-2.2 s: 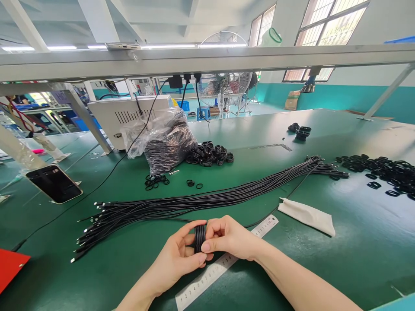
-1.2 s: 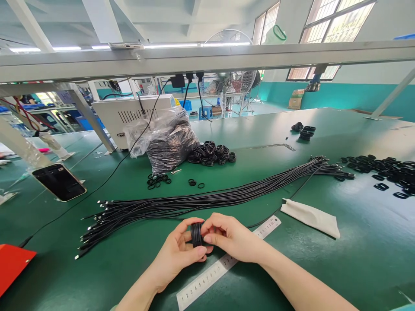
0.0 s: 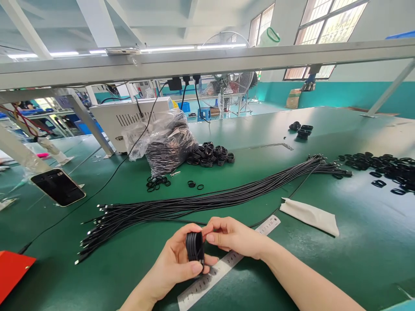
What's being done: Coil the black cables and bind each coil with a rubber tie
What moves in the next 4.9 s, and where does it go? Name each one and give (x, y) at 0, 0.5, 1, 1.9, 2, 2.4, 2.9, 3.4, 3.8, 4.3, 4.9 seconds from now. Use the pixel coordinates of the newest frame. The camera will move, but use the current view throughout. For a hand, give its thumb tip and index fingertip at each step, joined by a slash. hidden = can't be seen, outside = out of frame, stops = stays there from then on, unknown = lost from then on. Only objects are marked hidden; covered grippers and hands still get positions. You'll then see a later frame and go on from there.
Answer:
black coiled cable: (195, 247) (198, 237) (200, 238) (194, 240) (193, 239) (194, 242) (194, 243) (195, 244) (198, 243) (199, 243) (203, 236)
left hand: (201, 266)/(199, 229) (209, 246)/(198, 213) (207, 248)/(205, 222) (189, 222)/(202, 224) (189, 222)/(202, 227) (193, 223)/(204, 227) (194, 222)/(206, 230) (194, 224)/(203, 224) (194, 226)/(203, 219) (195, 225)/(207, 232) (211, 245)/(211, 233)
right hand: (206, 235)/(205, 237) (203, 225)/(205, 229) (199, 237)/(202, 234) (198, 250)/(196, 214) (203, 235)/(196, 224) (198, 245)/(202, 253) (197, 238)/(201, 249) (204, 229)/(200, 236) (202, 244)/(197, 217) (199, 249)/(196, 225) (203, 224)/(197, 219)

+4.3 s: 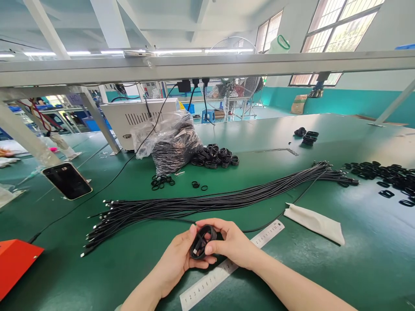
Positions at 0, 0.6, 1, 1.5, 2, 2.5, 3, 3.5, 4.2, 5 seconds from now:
black coiled cable: (202, 243) (206, 236) (206, 238) (202, 238) (200, 237) (202, 241) (198, 236) (191, 240) (199, 175) hidden
black cable: (255, 230) (255, 230) (255, 230) (255, 230) (255, 230) (255, 230) (255, 230) (255, 230) (255, 230) (206, 217)
left hand: (199, 224)/(210, 233) (214, 245)/(214, 234) (214, 250)/(210, 227) (213, 248)/(206, 218) (211, 247)/(207, 220) (214, 252)/(212, 225) (208, 250)/(202, 220) (182, 216)/(193, 216) (165, 212)/(175, 203) (183, 217)/(183, 202)
right hand: (203, 249)/(199, 225) (207, 224)/(201, 219) (206, 227)/(201, 218) (212, 244)/(211, 244) (208, 247)/(207, 249) (211, 249)/(213, 253) (217, 224)/(216, 225) (209, 223)/(214, 227) (198, 180)/(206, 182) (209, 212)/(211, 216)

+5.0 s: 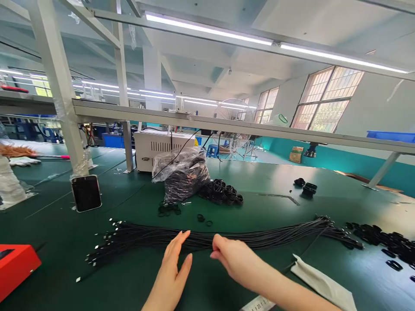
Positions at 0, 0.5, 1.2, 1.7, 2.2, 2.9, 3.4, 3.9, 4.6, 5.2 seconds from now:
black cable: (217, 253) (249, 174) (250, 213) (258, 228) (270, 232) (341, 296) outside outside (273, 267) (283, 279)
left hand: (190, 251)/(191, 234) (203, 262)/(207, 277) (205, 281)/(222, 284) (214, 305)/(229, 278) (198, 274)/(206, 245) (176, 260)/(176, 229) outside/(215, 263) (192, 284)/(173, 243) outside outside
right hand: (216, 251)/(217, 256) (252, 171)/(252, 173) (201, 244)/(189, 245) (198, 254)/(184, 251) (188, 272)/(182, 276) outside outside outside (205, 306)/outside outside

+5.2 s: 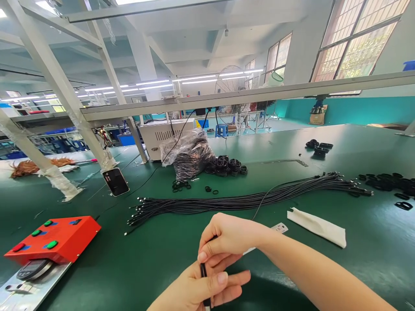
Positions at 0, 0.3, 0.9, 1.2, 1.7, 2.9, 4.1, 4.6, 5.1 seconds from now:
black cable: (255, 214) (246, 238) (200, 264) (199, 257) (188, 224) (184, 228) (195, 240) (172, 220) (194, 223)
left hand: (228, 272)/(233, 248) (200, 239)/(204, 218) (198, 230)/(206, 227) (198, 220)/(223, 230) (190, 207)/(195, 197) (186, 209)/(193, 196) (198, 214)/(211, 224) (164, 204)/(172, 195) (199, 211)/(206, 207)
right hand: (204, 254)/(204, 259) (194, 246)/(199, 263) (209, 256)/(214, 258) (197, 220)/(200, 218) (204, 235)/(207, 238) (206, 235)/(203, 236) (204, 211)/(205, 215) (217, 219)/(215, 220) (214, 216)/(210, 222)

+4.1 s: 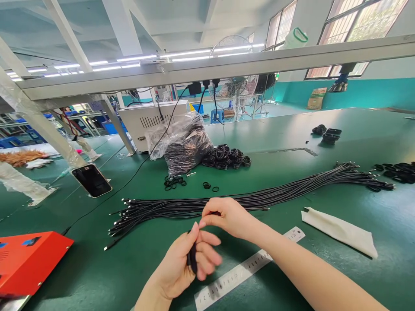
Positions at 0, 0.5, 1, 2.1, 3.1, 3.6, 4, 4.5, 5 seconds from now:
black cable: (193, 257) (163, 228) (190, 233) (192, 235) (197, 225) (198, 222) (199, 220) (194, 226) (198, 236)
left hand: (195, 221)/(213, 236) (152, 209)/(162, 195) (196, 217)/(205, 210) (196, 219)/(207, 212) (193, 223)/(206, 209) (191, 214)/(198, 210) (198, 217)/(204, 220) (201, 220)/(200, 213) (195, 214)/(202, 221)
right hand: (202, 217)/(204, 220) (219, 224)/(216, 224) (216, 224)/(211, 232) (183, 252)/(185, 242) (189, 238)/(200, 245) unknown

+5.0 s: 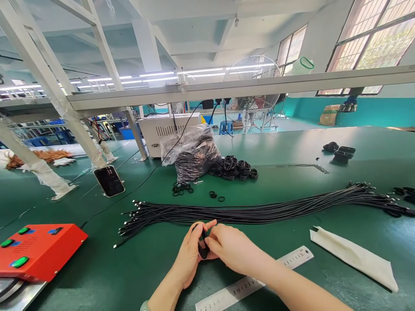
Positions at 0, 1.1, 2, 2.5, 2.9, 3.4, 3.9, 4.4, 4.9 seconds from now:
black cable: (204, 244) (223, 272) (228, 283) (230, 296) (227, 286) (225, 269) (222, 265) (221, 273) (223, 278)
left hand: (202, 221)/(207, 229) (229, 293)/(231, 238) (220, 272)/outside (225, 281)/(203, 309) (221, 269)/(208, 294) (225, 282)/(224, 270) (223, 280)/(224, 262) (216, 256)/(215, 264) (221, 272)/(223, 262)
right hand: (209, 238)/(210, 248) (235, 293)/(229, 277) (240, 276)/(250, 298) (239, 303)/outside (235, 285)/(249, 310) (239, 260)/(247, 287) (233, 264)/(242, 291) (239, 263)/(237, 294) (227, 256)/(235, 281)

